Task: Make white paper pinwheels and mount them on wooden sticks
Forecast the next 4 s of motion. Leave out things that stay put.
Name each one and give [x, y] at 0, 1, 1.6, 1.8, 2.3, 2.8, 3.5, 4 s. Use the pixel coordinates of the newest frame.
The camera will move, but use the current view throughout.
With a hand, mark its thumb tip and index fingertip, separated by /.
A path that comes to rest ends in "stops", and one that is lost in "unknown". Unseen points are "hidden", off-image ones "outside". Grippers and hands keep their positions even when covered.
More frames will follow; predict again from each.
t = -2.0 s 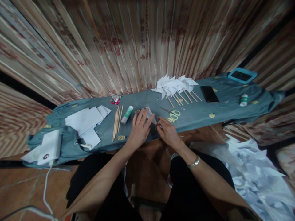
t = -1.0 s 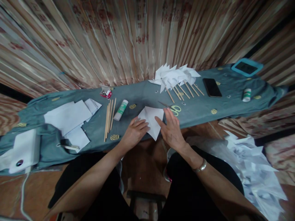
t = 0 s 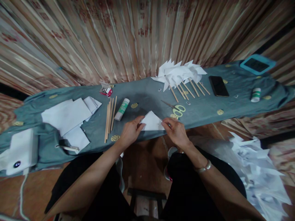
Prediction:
white paper square: [151, 122] [150, 121] [150, 120] [150, 121] [150, 120] [151, 122] [152, 116] [153, 121]
left hand: [144, 124]/[144, 117] [152, 139]/[155, 125] [153, 139]/[155, 125] [153, 140]/[154, 125] [151, 140]/[154, 126] [136, 142]/[135, 127] [137, 136]/[134, 123] [142, 126]/[139, 116]
right hand: [163, 123]/[162, 126] [162, 120]/[163, 125] [161, 119]/[163, 125] [161, 119]/[163, 125] [158, 126]/[162, 117] [170, 126]/[168, 119] [162, 120]/[162, 117] [166, 123]/[163, 123]

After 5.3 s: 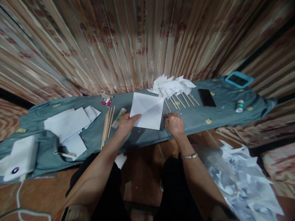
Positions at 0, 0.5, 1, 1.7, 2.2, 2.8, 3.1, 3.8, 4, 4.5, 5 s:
white paper square: [147, 111] [143, 110] [136, 109] [129, 105] [133, 106] [134, 106] [134, 106] [137, 108] [138, 108] [140, 110] [142, 111]
green-handled scissors: [166, 118] [169, 119] [161, 124] [157, 135] [153, 135] stops
left hand: [141, 116]/[139, 117] [136, 114]/[134, 114] [128, 114]/[127, 113] [123, 111]/[122, 112] [126, 113]/[125, 113] [127, 113]/[126, 112] [127, 113]/[126, 113] [130, 114]/[130, 114] [131, 114]/[130, 114] [133, 116]/[132, 117] [135, 117]/[134, 119]
right hand: [166, 119]/[165, 118] [170, 121]/[169, 120] [161, 128]/[161, 125] [159, 141]/[151, 134] [154, 141]/[147, 134] [153, 141]/[148, 134] [152, 140]/[148, 134] [151, 140]/[148, 133] [151, 140]/[148, 134] [151, 139]/[149, 134] [152, 139]/[150, 136]

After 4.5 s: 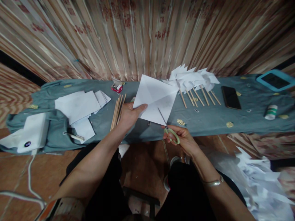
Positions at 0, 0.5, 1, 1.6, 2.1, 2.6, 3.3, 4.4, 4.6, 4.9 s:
white paper square: [155, 100] [157, 102] [158, 102] [158, 102] [150, 98] [166, 127] [178, 109] [160, 107] [159, 106] [153, 100]
green-handled scissors: [167, 128] [169, 129] [169, 129] [168, 129] [185, 127] [188, 121] [203, 112] [180, 116] [178, 117] [175, 121]
left hand: [148, 106]/[146, 107] [149, 107]/[147, 110] [150, 108]/[147, 111] [150, 108]/[147, 111] [144, 104]/[142, 104] [158, 127]/[154, 128] [156, 109]/[155, 106] [161, 115]/[154, 104] [159, 114]/[154, 105] [155, 109]/[150, 105]
right hand: [167, 134]/[162, 128] [167, 134]/[163, 130] [166, 134]/[164, 133] [166, 134]/[163, 131] [189, 132]/[177, 125] [180, 126]/[184, 115] [189, 115]/[193, 111] [170, 118]/[173, 114] [168, 119]/[172, 115] [166, 123]/[167, 119]

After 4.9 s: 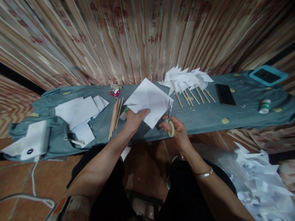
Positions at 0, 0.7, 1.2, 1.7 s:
green-handled scissors: [170, 121] [156, 135] stops
right hand: [162, 123]/[163, 119] [150, 141]/[149, 138] stops

